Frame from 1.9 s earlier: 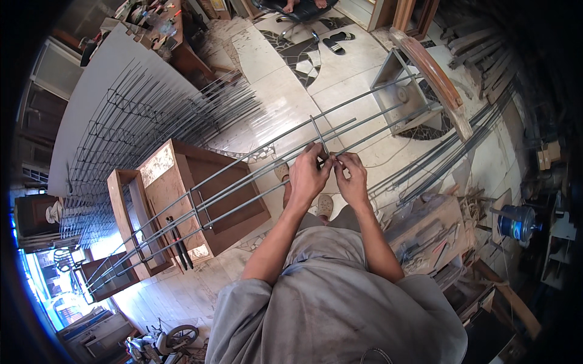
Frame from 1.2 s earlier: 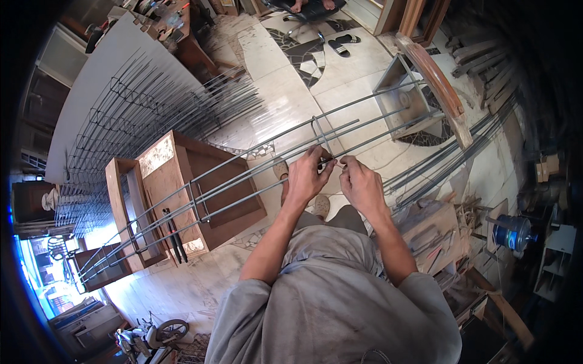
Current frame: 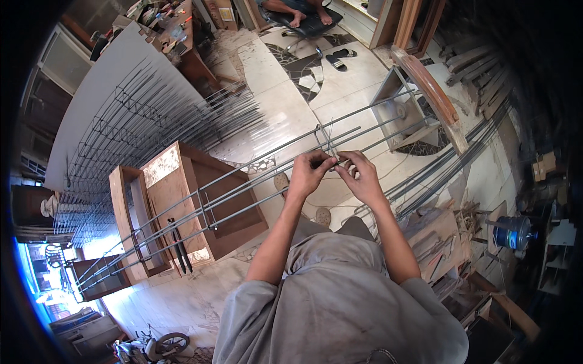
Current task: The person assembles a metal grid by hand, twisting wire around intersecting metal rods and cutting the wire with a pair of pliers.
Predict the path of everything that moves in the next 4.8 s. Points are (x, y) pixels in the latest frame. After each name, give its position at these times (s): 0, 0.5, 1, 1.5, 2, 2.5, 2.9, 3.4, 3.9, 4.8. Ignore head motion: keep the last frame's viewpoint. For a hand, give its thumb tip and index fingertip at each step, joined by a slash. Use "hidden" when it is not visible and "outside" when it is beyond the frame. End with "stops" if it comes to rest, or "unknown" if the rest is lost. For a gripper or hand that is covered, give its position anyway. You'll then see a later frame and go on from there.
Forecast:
short thin tie wire: (335, 161) (338, 160) (349, 158) (347, 151) (335, 165) (349, 170) (350, 177) (351, 173) (355, 171) hidden
left hand: (335, 160)/(331, 164) (339, 151)/(331, 153) (346, 156)/(349, 152) (348, 150)/(351, 147) (323, 171)/(319, 172) (326, 207)/(323, 193) (326, 209)/(322, 195) (330, 212)/(330, 190) (334, 211)/(334, 189) (213, 264)/(215, 261)
right hand: (340, 170)/(342, 158) (344, 167)/(345, 162) (346, 178)/(344, 168) (352, 172)/(346, 165) (356, 171)/(348, 159) (360, 177)/(357, 167) (353, 172)/(359, 177) (364, 189)/(356, 163) (376, 181)/(360, 173) (402, 161)/(393, 135)

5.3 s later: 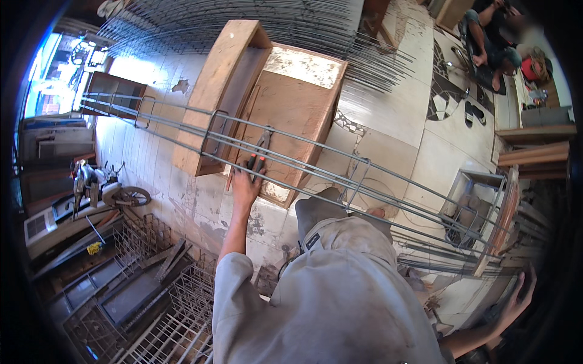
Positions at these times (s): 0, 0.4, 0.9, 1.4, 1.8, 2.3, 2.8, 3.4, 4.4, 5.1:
pliers with black and orange handles: (258, 157) (240, 222) (404, 233) (486, 309) (467, 295) (471, 274) stops
left hand: (263, 171)/(248, 162) (237, 234)/(237, 233) (379, 275)/(379, 235) (440, 325)/(483, 292) (440, 271)/(447, 255) (442, 253)/(446, 242) (444, 250)/(449, 240) stops
right hand: (526, 275)/(530, 266) (527, 271)/(532, 259) (432, 310)/(457, 281) (468, 315)/(471, 307) (454, 310)/(455, 309) (464, 302)/(470, 292) (466, 302)/(471, 289) stops

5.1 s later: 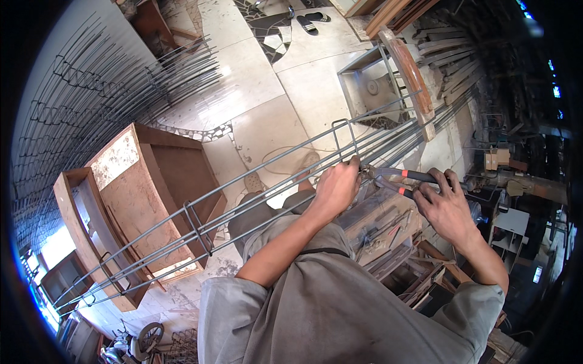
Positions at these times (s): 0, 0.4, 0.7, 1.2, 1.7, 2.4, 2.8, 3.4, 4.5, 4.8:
pliers with black and orange handles: (401, 181) (400, 179) (400, 179) (400, 179) (402, 185) (409, 200) (407, 192) (409, 192) (412, 188) (409, 192)
left hand: (359, 177)/(354, 167) (357, 177)/(354, 167) (356, 180)/(352, 168) (359, 179)/(355, 167) (354, 176)/(360, 158) (396, 195)/(406, 175) (397, 192)/(407, 175) (397, 192)/(411, 171) (406, 196)/(413, 173) (402, 200)/(415, 172)
right hand: (427, 205)/(420, 191) (424, 202)/(421, 189) (424, 202)/(423, 188) (430, 202)/(425, 188) (421, 203)/(422, 195) (421, 194)/(421, 191) (430, 214)/(430, 184) (433, 209)/(430, 183) stops

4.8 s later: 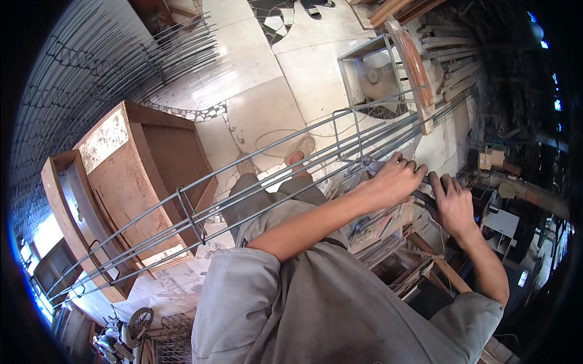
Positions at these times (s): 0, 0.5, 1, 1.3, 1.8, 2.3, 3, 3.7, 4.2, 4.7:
pliers with black and orange handles: (412, 187) (411, 189) (414, 188) (405, 196) (373, 232) (344, 221) (204, 248) (168, 247) stops
long rebar cage with stirrups: (242, 191) (242, 191) (242, 191) (242, 191) (242, 191) (242, 191) (242, 191) (135, 220) (144, 213) (141, 216)
left hand: (404, 194)/(419, 167) (404, 183)/(417, 167) (404, 188)/(422, 167) (391, 197)/(406, 183) (402, 203)/(388, 195) (359, 163)/(353, 192) (222, 310)/(232, 300) (100, 268)/(93, 261) (93, 245)/(87, 236) (91, 243)/(86, 236)
right hand: (432, 201)/(433, 176) (428, 204)/(430, 176) (438, 194)/(438, 186) (416, 220)/(415, 221) (390, 257)/(379, 228) (358, 239)/(347, 216) (232, 255)/(212, 246) (197, 261)/(185, 250) (199, 207)/(195, 183) (200, 198)/(190, 174)

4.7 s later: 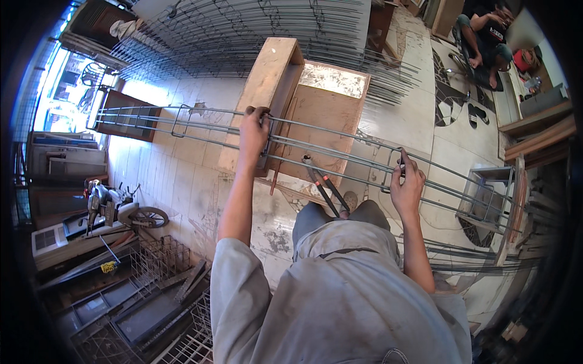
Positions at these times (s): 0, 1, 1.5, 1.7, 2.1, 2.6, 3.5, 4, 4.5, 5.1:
pliers with black and orange handles: (322, 182) (322, 182) (322, 182) (322, 182) (322, 182) (322, 182) (332, 188) (325, 206) (235, 227) (129, 143)
long rebar cage with stirrups: (305, 148) (120, 114) stops
short thin tie wire: hidden hidden (198, 226) (180, 221) (144, 191) (142, 158) hidden hidden hidden hidden
left hand: (265, 116)/(266, 109) (229, 224)/(248, 222) (181, 225)/(186, 225) (177, 228)/(178, 227) (147, 204)/(148, 199) (144, 164)/(150, 170) (177, 177)/(179, 180) (183, 179)/(182, 181) (165, 187)/(169, 193) (126, 166)/(129, 168)
right hand: (396, 169)/(403, 151) (291, 238)/(284, 221) (201, 226)/(203, 222) (183, 223)/(181, 214) (144, 190)/(146, 192) (139, 158)/(142, 157) (341, 209)/(354, 194) (320, 223)/(337, 222) (248, 223)/(244, 229) (132, 155)/(138, 145)

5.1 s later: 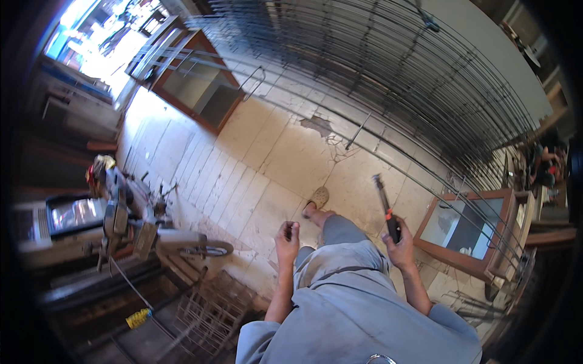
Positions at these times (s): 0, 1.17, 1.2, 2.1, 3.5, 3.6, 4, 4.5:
pliers with black and orange handles: (387, 211) (421, 170) stops
short thin tie wire: hidden hidden hidden hidden (377, 153) (385, 121) (367, 128) (361, 129)
left hand: (296, 223)/(297, 227) (369, 122)/(368, 119) (368, 122)/(368, 119) (367, 121)/(364, 119) (370, 103)/(366, 111) (369, 113)/(360, 126) (353, 134)/(361, 127) (361, 123)/(365, 121)
right hand: (385, 233)/(395, 218) (407, 192)/(428, 188) (408, 191)/(428, 188) (350, 153)/(338, 162) (375, 156)/(376, 156) (381, 129)/(386, 125) (378, 127)/(376, 126) (361, 141)/(364, 144)

